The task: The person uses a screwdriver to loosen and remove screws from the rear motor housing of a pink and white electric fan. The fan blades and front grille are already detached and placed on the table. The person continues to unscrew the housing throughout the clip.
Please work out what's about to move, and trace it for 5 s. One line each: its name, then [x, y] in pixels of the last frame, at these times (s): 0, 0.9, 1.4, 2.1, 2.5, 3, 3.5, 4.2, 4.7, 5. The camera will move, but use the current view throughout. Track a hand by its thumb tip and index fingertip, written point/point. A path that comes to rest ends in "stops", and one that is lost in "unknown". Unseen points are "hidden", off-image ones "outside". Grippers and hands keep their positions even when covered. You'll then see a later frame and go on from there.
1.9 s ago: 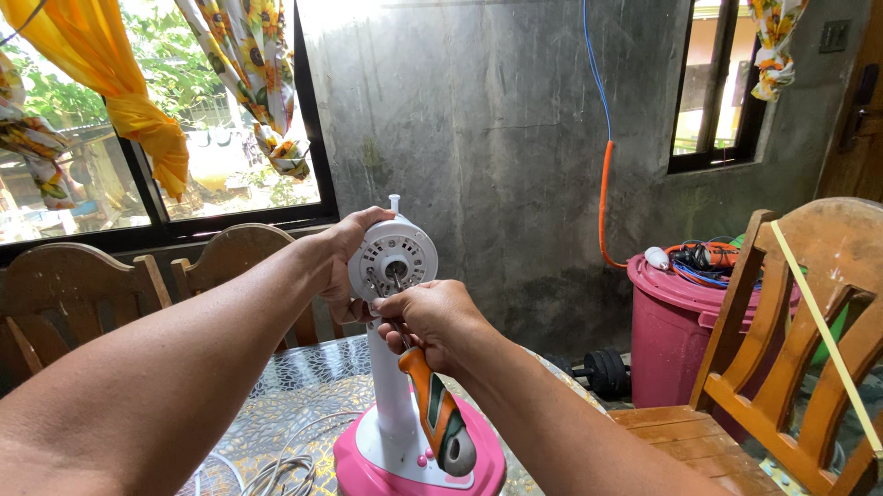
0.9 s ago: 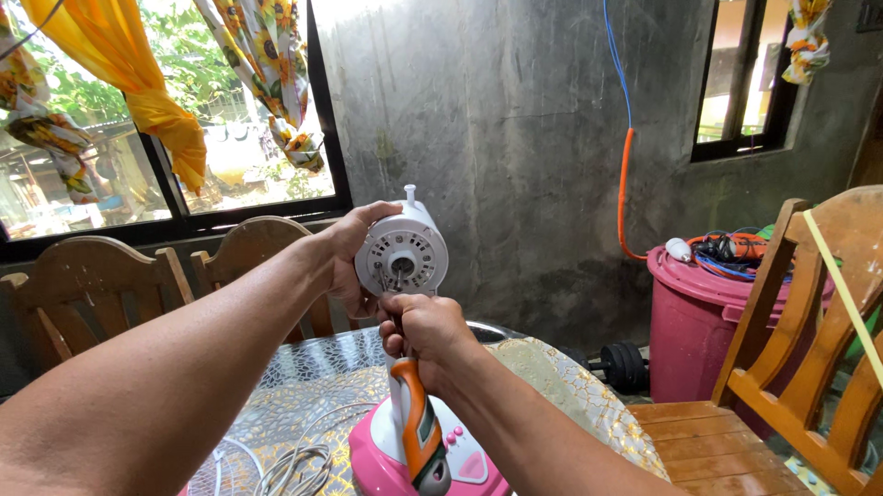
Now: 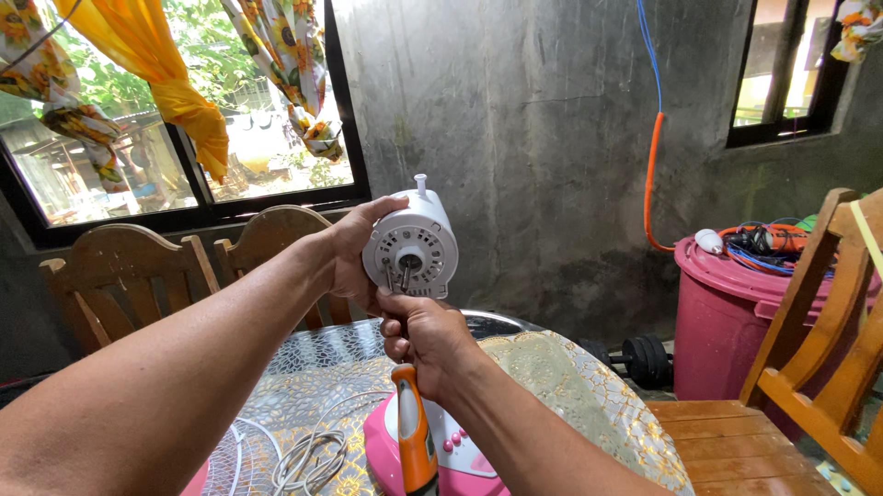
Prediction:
orange and green handled screwdriver: [408, 400] [410, 390] [409, 385] [401, 384] [394, 375] [402, 380] [389, 377] [388, 370] [388, 367] [398, 372]
pink and white electric fan body: [421, 393] [406, 385] [410, 395] [412, 411] stops
left hand: [400, 196]/[436, 255] [395, 198]/[425, 262] [397, 199]/[430, 268] [392, 382]/[412, 395] [417, 361]/[389, 410] [389, 386]/[405, 409] [401, 374]/[380, 421] [396, 359]/[391, 405] [385, 368]/[377, 404] [380, 379]/[406, 404]
right hand: [381, 289]/[389, 306] [394, 271]/[389, 287] [389, 275]/[384, 289] [389, 269]/[385, 284] [394, 272]/[380, 294] [395, 271]/[386, 290] [382, 277]/[382, 296] [379, 275]/[385, 298] [385, 265]/[383, 297] [383, 276]/[388, 298]

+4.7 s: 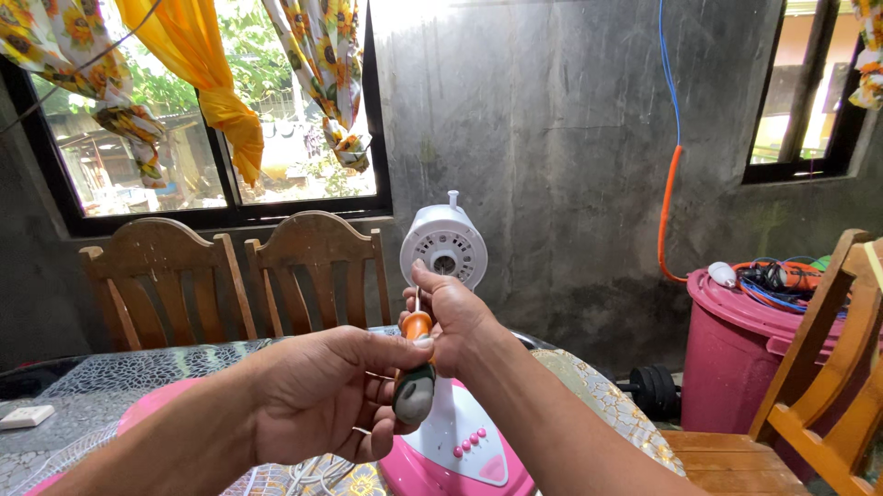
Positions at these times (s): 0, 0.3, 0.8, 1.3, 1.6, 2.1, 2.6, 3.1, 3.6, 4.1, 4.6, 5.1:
left hand: [421, 343]/[411, 375] [417, 351]/[437, 377] [417, 360]/[427, 377] [422, 330]/[442, 364] [407, 343]/[437, 366] [392, 332]/[420, 366] [409, 346]/[404, 373] [399, 345]/[409, 376] [392, 326]/[413, 360] [392, 343]/[417, 359] [405, 332]/[417, 360] [358, 288]/[393, 335]
right hand: [415, 260]/[411, 290] [411, 271]/[415, 292] [414, 271]/[419, 295] [410, 273]/[414, 287] [410, 271]/[414, 286] [411, 270]/[412, 285] [410, 273]/[411, 289] [411, 275]/[410, 288] [411, 270]/[407, 283] [410, 270]/[406, 285] [385, 286]/[416, 335] [379, 311]/[405, 334]

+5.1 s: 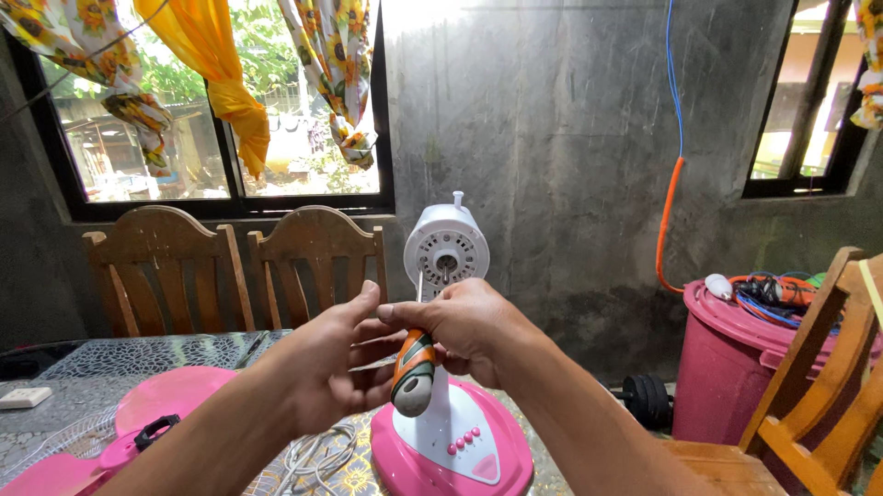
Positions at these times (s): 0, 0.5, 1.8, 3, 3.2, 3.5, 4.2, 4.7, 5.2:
orange and green handled screwdriver: [417, 350] [415, 353] [401, 350] [406, 354] [404, 349] [400, 349] [394, 355] [387, 374] [396, 357]
left hand: [369, 283]/[401, 331] [423, 280]/[431, 287] [420, 283]/[429, 285] [422, 281]/[425, 290] [424, 278]/[424, 289] [381, 302]/[398, 339] [392, 347]/[399, 379] [424, 357]/[402, 388] [371, 341]/[419, 366]
right hand: [389, 306]/[413, 330] [404, 288]/[409, 324] [382, 310]/[428, 352] [387, 315]/[412, 341] [403, 299]/[414, 334] [407, 292]/[411, 337] [394, 294]/[402, 339] [420, 359]/[338, 348] [400, 352]/[376, 330]

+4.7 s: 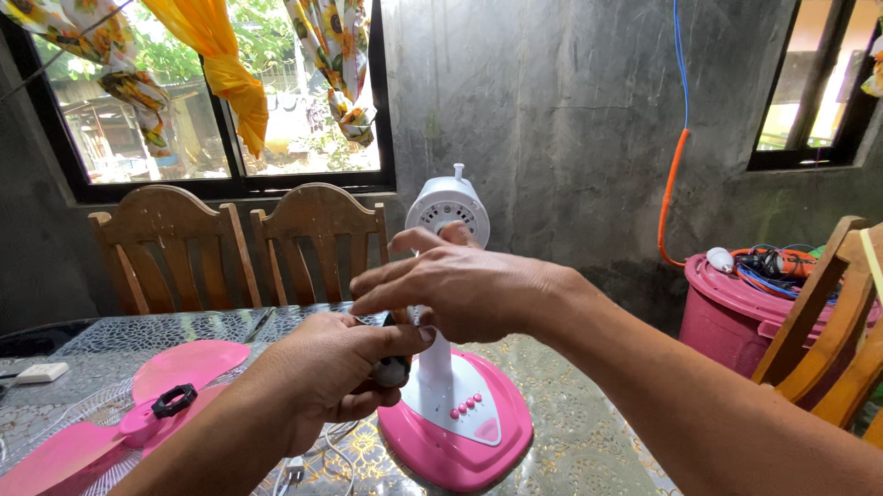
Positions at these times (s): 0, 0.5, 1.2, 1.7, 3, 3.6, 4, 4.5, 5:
orange and green handled screwdriver: [395, 344] [404, 328] [415, 315] [415, 328] [427, 325] [432, 337] [419, 328] [402, 322] [415, 319]
left hand: [431, 328]/[409, 358] [379, 312]/[426, 336] [413, 318]/[417, 346] [402, 300]/[426, 338] [417, 323]/[433, 346] [431, 328]/[441, 355] [406, 321]/[435, 355] [434, 348]/[408, 377] [398, 315]/[434, 346]
right hand: [427, 330]/[346, 320] [407, 324]/[383, 302] [427, 267]/[416, 313] [410, 278]/[413, 310] [415, 264]/[414, 300] [410, 288]/[427, 320] [406, 277]/[420, 319] [402, 273]/[415, 316] [410, 270]/[421, 300]

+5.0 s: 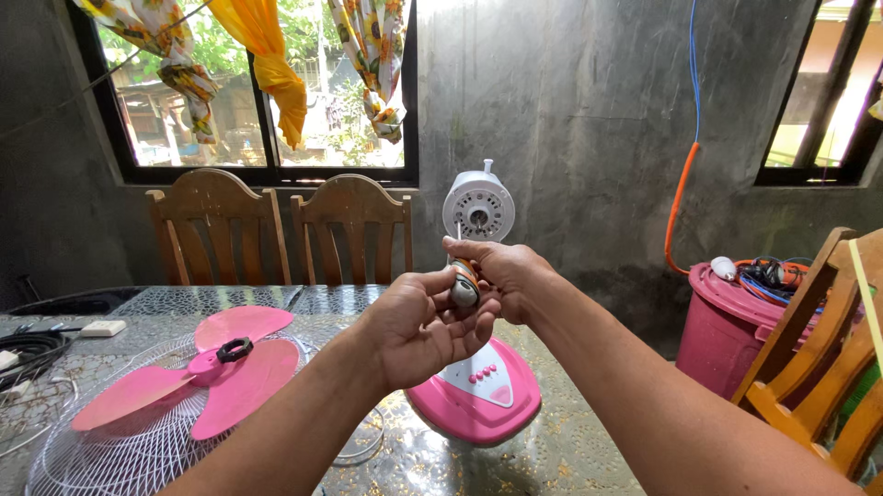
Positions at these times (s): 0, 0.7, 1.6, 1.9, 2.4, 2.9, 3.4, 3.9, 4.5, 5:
orange and green handled screwdriver: [462, 276] [469, 267] [465, 273] [463, 282] [472, 291] [470, 281] [464, 277] [473, 287] [476, 299] [473, 291]
left hand: [452, 268]/[481, 292] [460, 248]/[480, 287] [473, 260]/[474, 294] [465, 271]/[482, 299] [485, 275]/[481, 301] [469, 270]/[475, 297] [477, 291]/[472, 304] [475, 335]/[483, 268] [474, 312]/[492, 287] [482, 331]/[487, 284]
right hand: [456, 239]/[464, 264] [460, 231]/[462, 269] [459, 235]/[461, 266] [458, 242]/[460, 272] [451, 254]/[469, 275] [458, 242]/[475, 272] [480, 255]/[480, 259] [473, 282]/[452, 260] [472, 291]/[452, 252] [463, 276]/[459, 253]

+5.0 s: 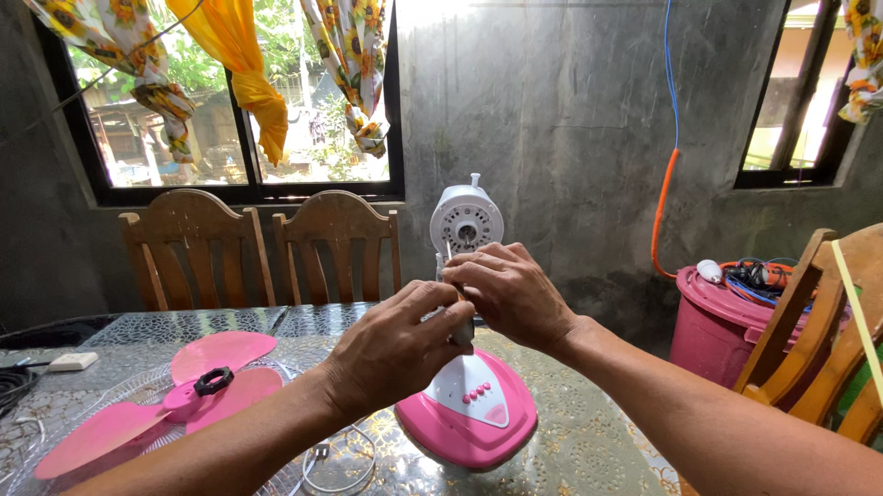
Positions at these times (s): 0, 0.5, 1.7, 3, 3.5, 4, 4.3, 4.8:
orange and green handled screwdriver: [459, 314] [459, 318] [444, 281] [438, 273] [427, 270] [492, 269] [500, 281] [505, 281]
left hand: [471, 356]/[473, 308] [470, 353]/[475, 310] [440, 338]/[466, 301] [443, 329]/[457, 316] [428, 334]/[449, 313] [478, 262]/[462, 254] [484, 254]/[491, 301] [494, 259]/[511, 299]
right hand: [449, 297]/[444, 274] [446, 297]/[440, 280] [441, 249]/[443, 278] [456, 256]/[434, 271] [441, 256]/[421, 279] [479, 224]/[468, 247] [480, 236]/[474, 263] [486, 235]/[475, 264]

